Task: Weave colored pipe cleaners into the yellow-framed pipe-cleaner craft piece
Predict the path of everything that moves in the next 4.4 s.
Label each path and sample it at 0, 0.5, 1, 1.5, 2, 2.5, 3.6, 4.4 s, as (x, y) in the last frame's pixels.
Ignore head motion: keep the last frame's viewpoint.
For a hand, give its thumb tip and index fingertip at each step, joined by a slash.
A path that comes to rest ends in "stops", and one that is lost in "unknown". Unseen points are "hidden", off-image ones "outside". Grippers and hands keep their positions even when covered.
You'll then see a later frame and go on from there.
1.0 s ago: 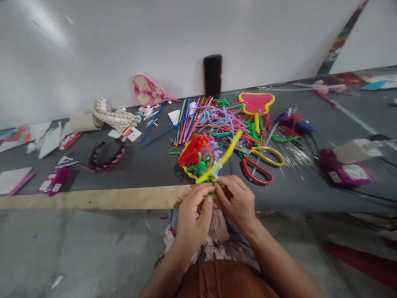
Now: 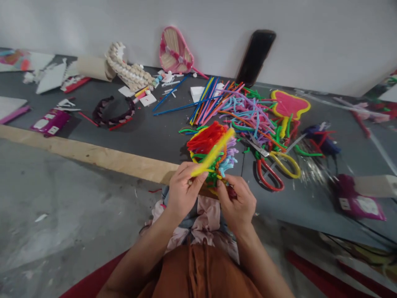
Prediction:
multicolored yellow-framed pipe-cleaner craft piece: (212, 155) (208, 150) (209, 151) (211, 149) (210, 149) (206, 148) (218, 149) (197, 154)
long yellow pipe cleaner: (210, 158) (222, 159) (201, 144) (216, 133) (239, 158) (212, 147) (245, 159) (223, 224)
left hand: (205, 173)/(206, 168) (207, 179)/(213, 177) (205, 173)/(208, 175) (207, 163)/(210, 167) (215, 178)/(215, 171) (200, 169)/(200, 171) (212, 183)/(207, 175) (194, 194)/(185, 173)
right hand: (221, 181)/(219, 178) (224, 178)/(220, 173) (221, 179)/(218, 174) (219, 179)/(220, 173) (218, 180)/(221, 171) (214, 184)/(216, 179) (219, 177)/(211, 169) (195, 205)/(185, 196)

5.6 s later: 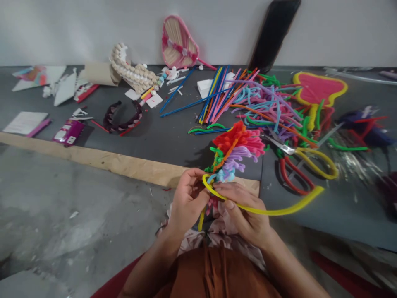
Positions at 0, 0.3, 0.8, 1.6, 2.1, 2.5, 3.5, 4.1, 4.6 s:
multicolored yellow-framed pipe-cleaner craft piece: (230, 158) (234, 160) (233, 159) (235, 158) (240, 163) (239, 160) (245, 155) (246, 153) (248, 153)
long yellow pipe cleaner: (261, 212) (260, 200) (264, 207) (262, 201) (266, 206) (267, 200) (267, 192) (269, 191) (263, 213)
left hand: (212, 188)/(204, 176) (215, 189)/(207, 172) (214, 191)/(207, 171) (213, 180)/(213, 174) (219, 196)/(223, 184) (217, 198)/(222, 188) (222, 190)/(224, 184) (231, 187)/(228, 183) (226, 183)/(227, 182)
right hand: (228, 202)/(216, 195) (239, 194)/(227, 183) (234, 196)/(225, 184) (244, 194)/(234, 184) (244, 199)/(229, 188) (242, 194)/(226, 185) (231, 190)/(226, 189) (234, 186)/(228, 173) (236, 185)/(229, 184)

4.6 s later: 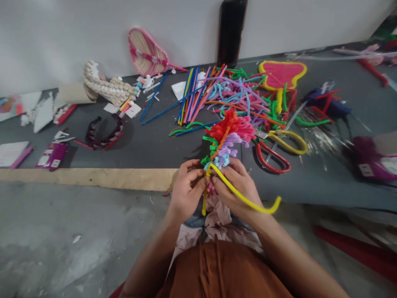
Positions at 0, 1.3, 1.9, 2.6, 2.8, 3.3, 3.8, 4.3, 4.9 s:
multicolored yellow-framed pipe-cleaner craft piece: (223, 146) (222, 143) (223, 143) (222, 144) (223, 142) (228, 145) (231, 146) (222, 175) (237, 137)
long yellow pipe cleaner: (243, 199) (252, 179) (263, 177) (260, 176) (234, 202) (225, 201) (235, 188) (241, 183) (171, 184)
left hand: (208, 177)/(210, 176) (208, 173)/(210, 172) (206, 170)/(210, 170) (207, 170)/(210, 172) (208, 169)/(211, 172) (208, 172)/(213, 172) (210, 175)/(215, 172) (214, 175)/(217, 174) (215, 177)/(218, 189)
right hand: (217, 178)/(211, 178) (216, 175)/(217, 167) (229, 183)/(220, 183) (294, 156)/(286, 152) (248, 177)/(244, 177) (232, 173)/(232, 181) (238, 165)/(229, 163) (210, 163)/(218, 164) (161, 176)/(167, 182)

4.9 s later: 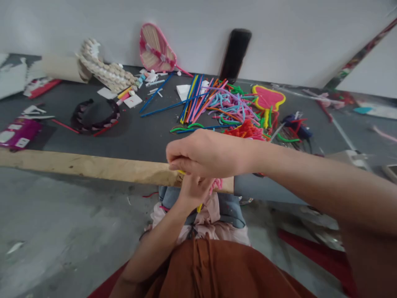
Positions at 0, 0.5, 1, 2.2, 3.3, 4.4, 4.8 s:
multicolored yellow-framed pipe-cleaner craft piece: (236, 141) (235, 133) (230, 145) (232, 147) (229, 146) (230, 147) (220, 168)
long yellow pipe cleaner: (182, 172) (202, 169) (217, 166) (222, 161) (221, 159) (241, 156) (213, 160)
left hand: (212, 174)/(213, 185) (208, 179)/(209, 184) (210, 169)/(215, 171) (215, 170)/(217, 171) (213, 170)/(215, 174) (216, 170)/(217, 172) (216, 169)/(215, 175)
right hand: (173, 163)/(177, 170) (147, 163)/(144, 165) (232, 170)/(225, 163) (224, 168)/(219, 171) (222, 169)/(216, 169) (245, 167)/(234, 156) (193, 139)/(188, 145)

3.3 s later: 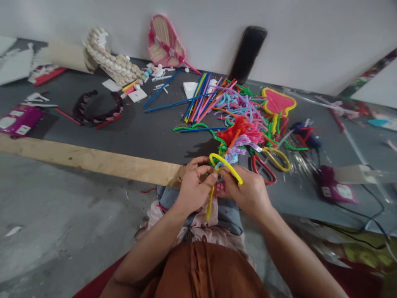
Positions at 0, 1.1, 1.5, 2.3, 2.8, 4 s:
multicolored yellow-framed pipe-cleaner craft piece: (234, 150) (234, 151) (222, 172) (245, 131) (209, 189) (235, 148)
long yellow pipe cleaner: (225, 163) (247, 163) (219, 168) (180, 142) (206, 152) (260, 211)
left hand: (215, 174)/(216, 178) (218, 174)/(219, 176) (218, 173)/(217, 179) (213, 173)/(213, 173) (207, 170)/(206, 167) (218, 160)/(221, 169)
right hand: (225, 173)/(218, 173) (251, 176)/(239, 162) (199, 143)/(193, 148) (181, 163)/(186, 178) (200, 180)/(204, 202) (300, 217)/(305, 235)

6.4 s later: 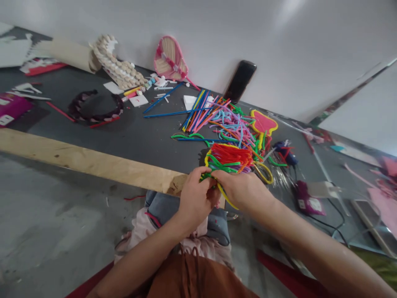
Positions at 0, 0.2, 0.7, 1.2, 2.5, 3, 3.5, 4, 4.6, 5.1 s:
multicolored yellow-framed pipe-cleaner craft piece: (228, 162) (228, 162) (235, 187) (223, 164) (222, 163) (220, 163) (220, 163) (216, 181) (224, 188) (221, 188)
long yellow pipe cleaner: (226, 197) (224, 197) (216, 170) (197, 160) (197, 162) (196, 165) (195, 168) (201, 168) (193, 160) (192, 157)
left hand: (216, 188)/(218, 186) (216, 189)/(217, 187) (218, 195)/(219, 198) (207, 180)/(210, 185) (208, 179)/(211, 183) unknown
right hand: (223, 182)/(216, 178) (223, 184)/(220, 183) (218, 147)/(212, 152) (229, 180)/(222, 178) (218, 177)/(214, 176) (214, 179)/(209, 175) (213, 181)/(209, 178) (214, 167)/(213, 167) (199, 164)/(200, 167) (192, 155)/(193, 160)

